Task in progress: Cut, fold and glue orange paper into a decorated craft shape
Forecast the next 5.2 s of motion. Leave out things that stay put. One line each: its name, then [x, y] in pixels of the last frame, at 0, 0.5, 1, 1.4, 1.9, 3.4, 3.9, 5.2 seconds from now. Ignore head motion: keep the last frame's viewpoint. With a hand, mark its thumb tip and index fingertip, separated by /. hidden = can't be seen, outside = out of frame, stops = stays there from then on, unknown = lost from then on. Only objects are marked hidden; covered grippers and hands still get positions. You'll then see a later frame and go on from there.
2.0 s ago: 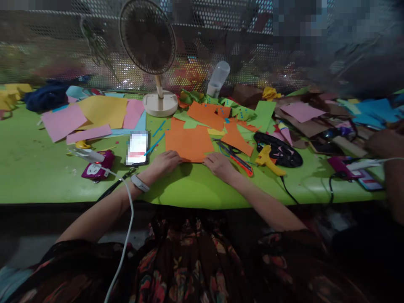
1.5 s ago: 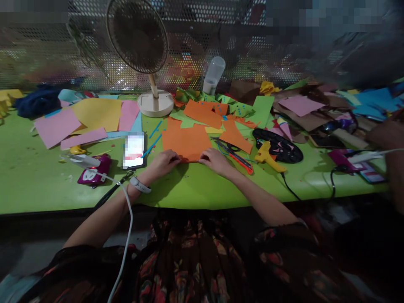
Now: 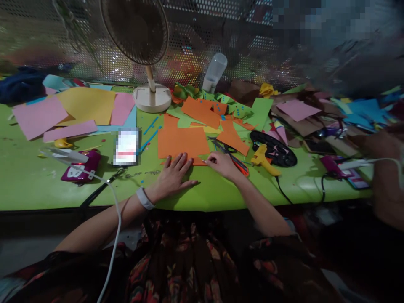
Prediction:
left hand: [195, 182]/[193, 160] [193, 181]/[192, 160] [194, 182]/[191, 160] [194, 181]/[189, 160] [181, 189]/[171, 160] [181, 163]/[174, 158] [193, 167]/[179, 171] [179, 157]/[171, 168]
right hand: [204, 161]/[208, 164] [187, 175]/[190, 161] [190, 175]/[192, 163] [189, 176]/[192, 163] [204, 177]/[207, 163] [195, 162]/[204, 166] [191, 165]/[201, 167] [194, 163]/[199, 164]

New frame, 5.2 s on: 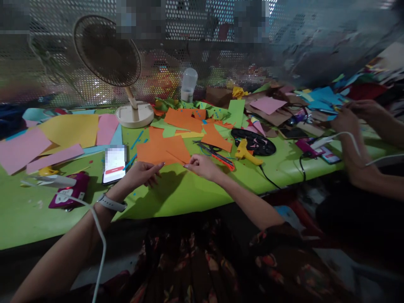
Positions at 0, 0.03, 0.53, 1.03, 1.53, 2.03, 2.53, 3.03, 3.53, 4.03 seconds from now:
folded orange paper: [172, 152] [173, 152] [170, 154] [170, 171] [166, 166] [173, 162] [171, 154] [173, 159] stops
left hand: [167, 164]/[161, 177] [168, 163]/[163, 175] [171, 152]/[165, 158] [177, 173]/[173, 173] [168, 167]/[161, 174] [165, 170]/[160, 175] [171, 157]/[169, 161] [174, 162]/[172, 162] [171, 160]/[171, 163] [170, 158]/[170, 162]
right hand: [182, 167]/[188, 168] [181, 167]/[187, 168] [176, 165]/[180, 167] [175, 152]/[180, 154] [191, 137]/[191, 145] [186, 148]/[191, 155] [174, 160]/[182, 161] [177, 161]/[184, 162] [178, 158]/[184, 159] [182, 152]/[180, 147]

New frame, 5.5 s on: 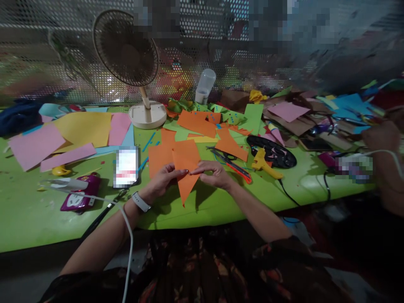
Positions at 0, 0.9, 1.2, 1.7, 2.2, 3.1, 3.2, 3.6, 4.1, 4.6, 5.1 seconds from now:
folded orange paper: [186, 168] [190, 165] [188, 165] [187, 168] [188, 168] [192, 166] [192, 167] [189, 167] [186, 158] stops
left hand: [187, 171]/[187, 170] [188, 169]/[184, 157] [188, 168]/[187, 167] [187, 170]/[184, 172] [184, 167]/[181, 172] [181, 172]/[185, 157] [184, 176]/[189, 165] [183, 174]/[185, 170] [184, 170]/[183, 172] [183, 167]/[177, 160] [183, 165]/[182, 162]
right hand: [199, 175]/[191, 175] [200, 161]/[200, 167] [198, 161]/[196, 164] [199, 176]/[189, 173] [198, 175]/[190, 171] [200, 168]/[195, 164] [199, 169]/[195, 165] [198, 173]/[194, 167] [197, 169]/[197, 169] [195, 167]/[199, 152] [195, 168]/[197, 153]

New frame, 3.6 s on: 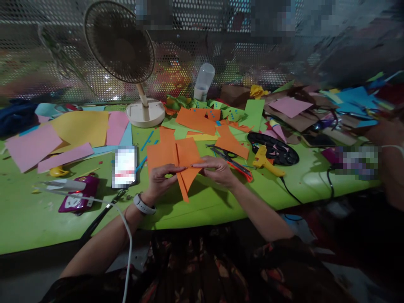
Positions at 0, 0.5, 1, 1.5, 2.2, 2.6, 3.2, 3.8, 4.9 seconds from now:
folded orange paper: [187, 166] [185, 157] [185, 154] [184, 157] [182, 159] stops
left hand: [182, 174]/[184, 170] [183, 169]/[182, 172] [182, 167]/[175, 159] [182, 164]/[181, 161] [181, 164]/[181, 165] [181, 163]/[181, 167] [181, 163]/[180, 167] [180, 162]/[179, 166] [183, 163]/[181, 162]
right hand: [197, 172]/[193, 166] [196, 168]/[197, 168] [194, 166]/[198, 150] [194, 167]/[196, 151] [194, 166]/[196, 152] [194, 166]/[196, 151] [193, 165]/[193, 160] [194, 162]/[194, 163] [198, 157]/[201, 170]

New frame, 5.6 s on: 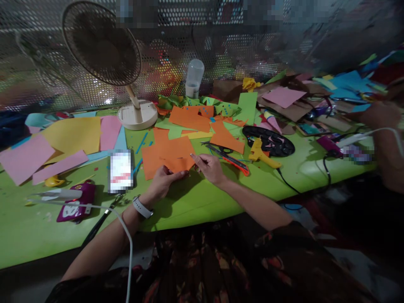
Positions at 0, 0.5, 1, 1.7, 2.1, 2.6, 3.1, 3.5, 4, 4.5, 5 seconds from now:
notched orange paper scrap: [226, 138] [226, 138] [226, 138] [226, 138] [226, 138] [226, 138] [226, 138] [226, 138] [226, 138] [226, 136] [224, 127]
left hand: [187, 173]/[181, 170] [187, 173]/[175, 171] [185, 173]/[179, 167] [183, 171]/[178, 160] [183, 172]/[176, 155] [182, 171]/[174, 156] [176, 169]/[171, 151] [170, 164]/[170, 159] [173, 167]/[173, 156] [173, 167]/[176, 161] [173, 168]/[177, 162]
right hand: [191, 157]/[199, 169] [180, 170]/[189, 175] [196, 152]/[204, 163] [189, 160]/[196, 170] [189, 164]/[192, 167] [191, 168]/[193, 170] [198, 164]/[197, 165] [197, 162]/[196, 163] [204, 156]/[200, 156] [229, 147]/[225, 145] [231, 130]/[227, 130]

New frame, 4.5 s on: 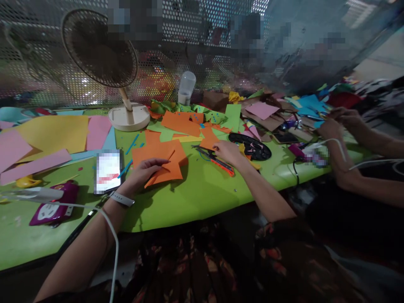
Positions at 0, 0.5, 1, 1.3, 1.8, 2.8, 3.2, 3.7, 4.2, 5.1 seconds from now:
folded orange paper: [165, 168] [166, 168] [165, 168] [165, 168] [164, 170] [170, 163] [163, 153] [163, 152] [168, 154] [167, 154]
black-handled scissors: [208, 151] [208, 151] [206, 147] [207, 147] [197, 144] [182, 153] [179, 164] [175, 185] stops
notched orange paper scrap: [214, 141] [213, 132] stops
left hand: [164, 168]/[168, 162] [164, 168]/[169, 163] [165, 168]/[167, 162] [164, 168]/[167, 163] [165, 168]/[164, 163] [175, 172]/[175, 169] [161, 161]/[162, 162] [159, 160]/[158, 163] [163, 163]/[163, 165] [163, 162]/[164, 165]
right hand: [217, 151]/[214, 149] [219, 136]/[215, 135] [215, 151]/[214, 145] [216, 152]/[215, 147] [203, 149]/[206, 143] [183, 160]/[200, 137] [186, 171]/[191, 162] [180, 195]/[184, 189] stops

